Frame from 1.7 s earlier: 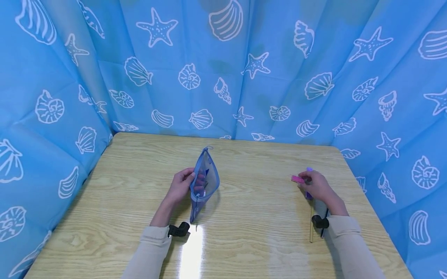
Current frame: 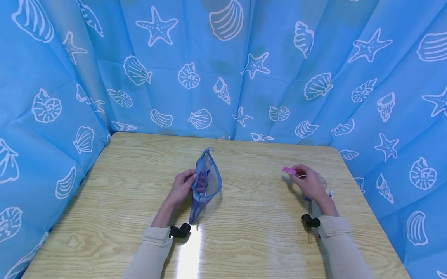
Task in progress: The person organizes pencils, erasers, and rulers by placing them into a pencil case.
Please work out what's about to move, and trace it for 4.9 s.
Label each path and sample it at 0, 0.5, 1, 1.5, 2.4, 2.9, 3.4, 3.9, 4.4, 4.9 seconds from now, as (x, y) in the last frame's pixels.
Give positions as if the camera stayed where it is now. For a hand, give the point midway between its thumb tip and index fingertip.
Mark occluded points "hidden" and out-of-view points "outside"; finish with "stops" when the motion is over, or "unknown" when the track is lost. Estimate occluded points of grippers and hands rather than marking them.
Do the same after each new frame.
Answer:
pink eraser: (289, 170) (280, 169) (274, 168) (263, 171) (238, 177) (226, 180) (221, 180) (216, 181) (208, 189) (208, 189)
right hand: (291, 171) (283, 170) (277, 169) (265, 172) (242, 178) (231, 180) (225, 180) (218, 182) (223, 181) (251, 183)

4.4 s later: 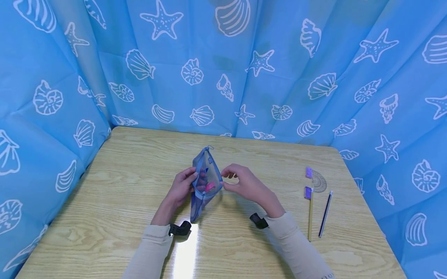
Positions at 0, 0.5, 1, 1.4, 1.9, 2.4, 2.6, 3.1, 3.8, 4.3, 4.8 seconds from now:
yellow pencil: (311, 214) (311, 214) (311, 214) (311, 214) (311, 214) (315, 206) (316, 207) (316, 204) (318, 198) (319, 186) (308, 183)
right hand: (225, 179) (252, 181) (286, 187) (304, 194) (313, 198) (310, 201) (310, 201) (313, 204) (313, 198) (313, 191) (306, 183)

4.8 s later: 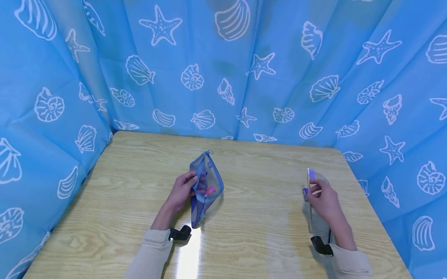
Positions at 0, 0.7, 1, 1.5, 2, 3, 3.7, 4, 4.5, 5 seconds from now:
yellow pencil: (309, 199) (287, 192) (279, 190) (260, 181) (245, 168) (222, 167) (217, 172) (216, 174) stops
right hand: (308, 186) (287, 179) (280, 175) (264, 165) (249, 155) (228, 152) (223, 161) (221, 164) (221, 166) (219, 167)

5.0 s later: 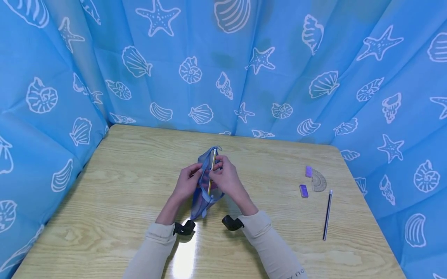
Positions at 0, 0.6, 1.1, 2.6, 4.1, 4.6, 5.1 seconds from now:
yellow pencil: (212, 172) (211, 175) (208, 180) hidden hidden hidden hidden
right hand: (217, 163) (217, 165) (232, 164) (297, 183) (302, 190) stops

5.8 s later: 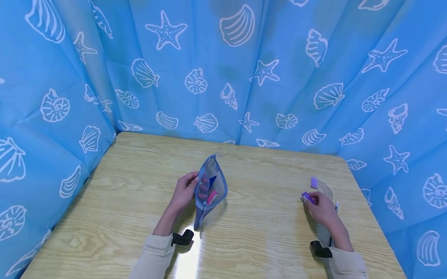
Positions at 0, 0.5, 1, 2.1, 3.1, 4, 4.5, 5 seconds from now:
dark purple eraser: (309, 198) (302, 194) (299, 189) (273, 194) (237, 184) (218, 174) hidden hidden
right hand: (306, 195) (300, 192) (297, 188) (271, 192) (236, 184) (219, 174) (219, 173) (229, 177)

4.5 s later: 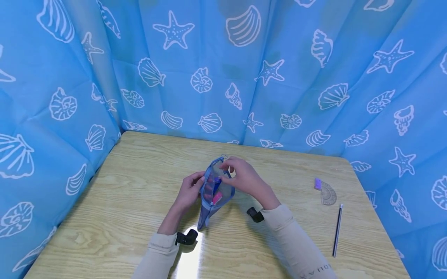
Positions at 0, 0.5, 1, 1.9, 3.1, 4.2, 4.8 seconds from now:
right hand: (224, 172) (233, 177) (241, 180) (268, 191) (334, 207) (335, 223) (333, 224)

